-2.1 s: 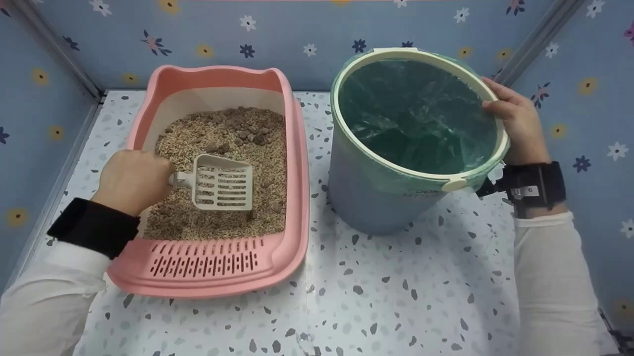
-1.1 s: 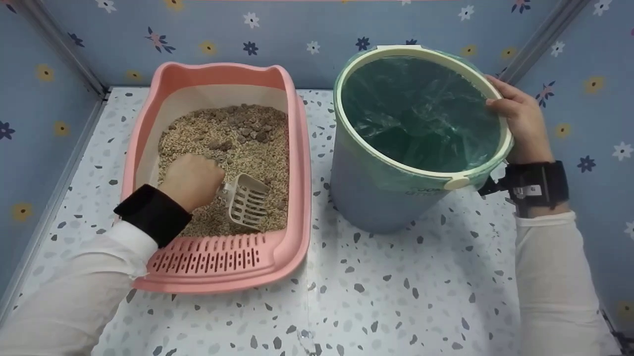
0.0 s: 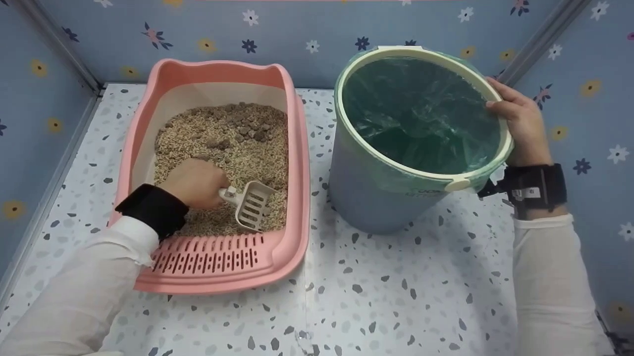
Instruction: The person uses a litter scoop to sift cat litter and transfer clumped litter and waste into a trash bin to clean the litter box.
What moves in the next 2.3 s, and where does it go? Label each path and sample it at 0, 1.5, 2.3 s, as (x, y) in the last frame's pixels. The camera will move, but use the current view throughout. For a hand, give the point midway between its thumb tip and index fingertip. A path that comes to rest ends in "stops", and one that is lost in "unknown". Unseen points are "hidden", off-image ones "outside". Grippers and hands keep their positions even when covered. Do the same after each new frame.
white slotted litter scoop: (253, 205) (234, 149) (220, 143)
left hand: (205, 190) (181, 162) (162, 155)

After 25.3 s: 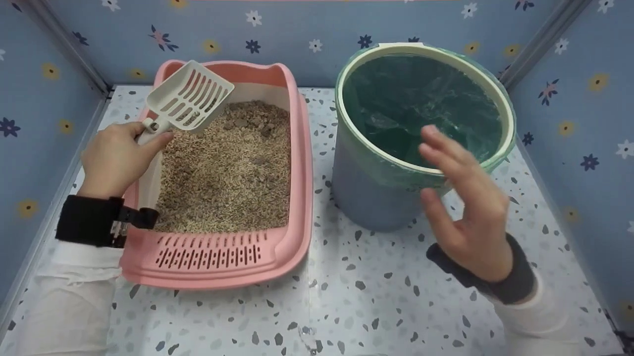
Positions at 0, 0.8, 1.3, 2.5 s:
white slotted litter scoop: (188, 99) (190, 136) (192, 141) (194, 135)
left hand: (157, 137) (150, 149) (145, 154) (141, 156)
right hand: (414, 164) (227, 278) (190, 268) (179, 258)

